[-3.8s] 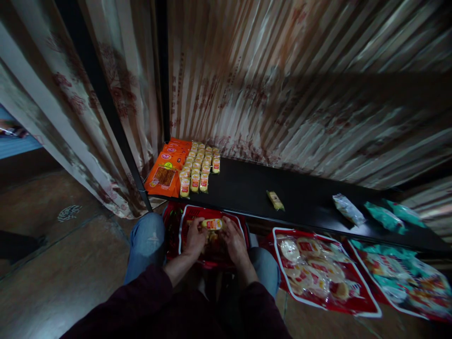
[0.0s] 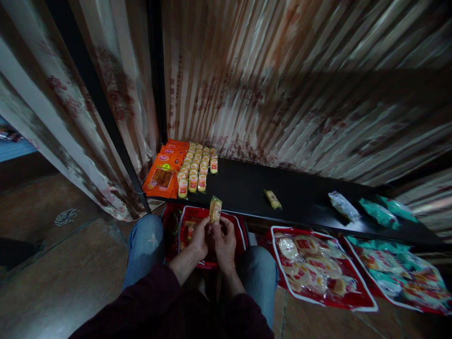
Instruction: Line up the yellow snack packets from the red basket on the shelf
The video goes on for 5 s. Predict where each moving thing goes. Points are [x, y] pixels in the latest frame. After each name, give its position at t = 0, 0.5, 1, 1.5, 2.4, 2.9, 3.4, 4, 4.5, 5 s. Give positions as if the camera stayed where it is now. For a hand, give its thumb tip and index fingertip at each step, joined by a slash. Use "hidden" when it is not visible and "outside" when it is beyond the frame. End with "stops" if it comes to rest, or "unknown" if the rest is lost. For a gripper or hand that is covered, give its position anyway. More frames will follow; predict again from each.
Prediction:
yellow snack packet with red label: [215, 210] [214, 213] [217, 214] [220, 205] [217, 175] [215, 172] stops
left hand: [211, 217]/[214, 222] [214, 223]/[210, 217] [210, 226]/[211, 218] [212, 219]/[215, 210] [218, 183]/[219, 181] [216, 179]/[219, 175] unknown
right hand: [217, 223]/[219, 219] [217, 222]/[217, 217] [220, 222]/[220, 216] [222, 214]/[221, 207] [219, 184]/[219, 179] [216, 180]/[215, 175] [216, 180]/[216, 176] [219, 177]/[220, 174] [218, 173]/[214, 172] [220, 172]/[217, 170]

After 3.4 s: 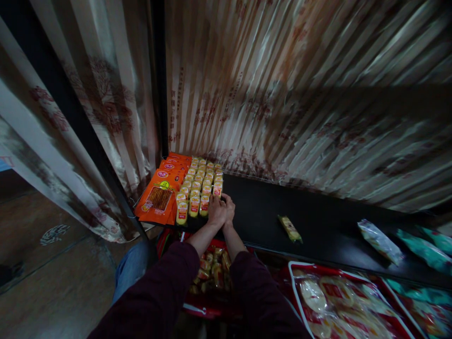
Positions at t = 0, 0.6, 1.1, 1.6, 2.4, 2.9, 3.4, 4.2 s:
right hand: [220, 202]/[220, 196] [224, 198]/[225, 193] [223, 193]/[218, 191] [225, 192]/[221, 188] [230, 179]/[224, 176] [229, 181]/[224, 177] [233, 185]/[228, 181] [234, 191]/[228, 188]

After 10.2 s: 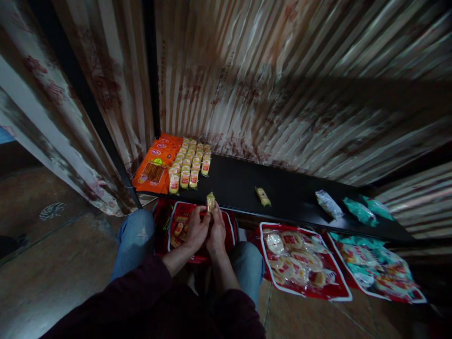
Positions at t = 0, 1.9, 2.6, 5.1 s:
yellow snack packet with red label: [210, 203] [206, 203] [207, 199] [207, 170]
right hand: [216, 210]/[214, 202] [211, 213]/[210, 207] [211, 210]/[209, 204] [207, 181]/[204, 178]

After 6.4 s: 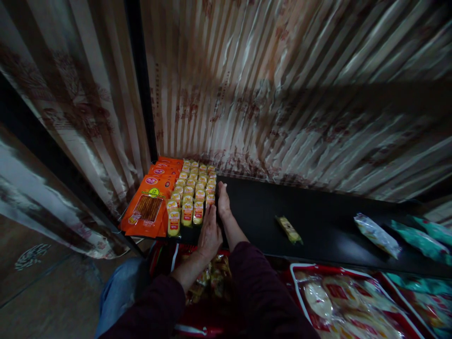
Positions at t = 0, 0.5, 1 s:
right hand: [225, 185]/[218, 182] [224, 181]/[217, 178] [222, 174]/[214, 173]

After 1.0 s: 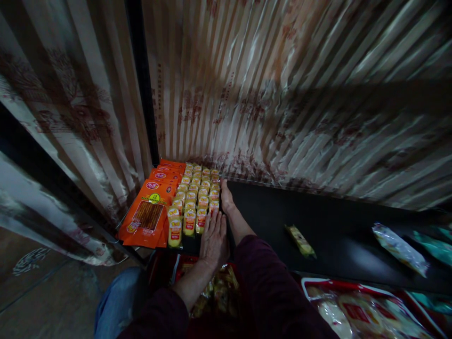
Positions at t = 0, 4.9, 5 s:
left hand: [227, 238]/[224, 217] [211, 318]/[204, 315] [209, 313]/[205, 310]

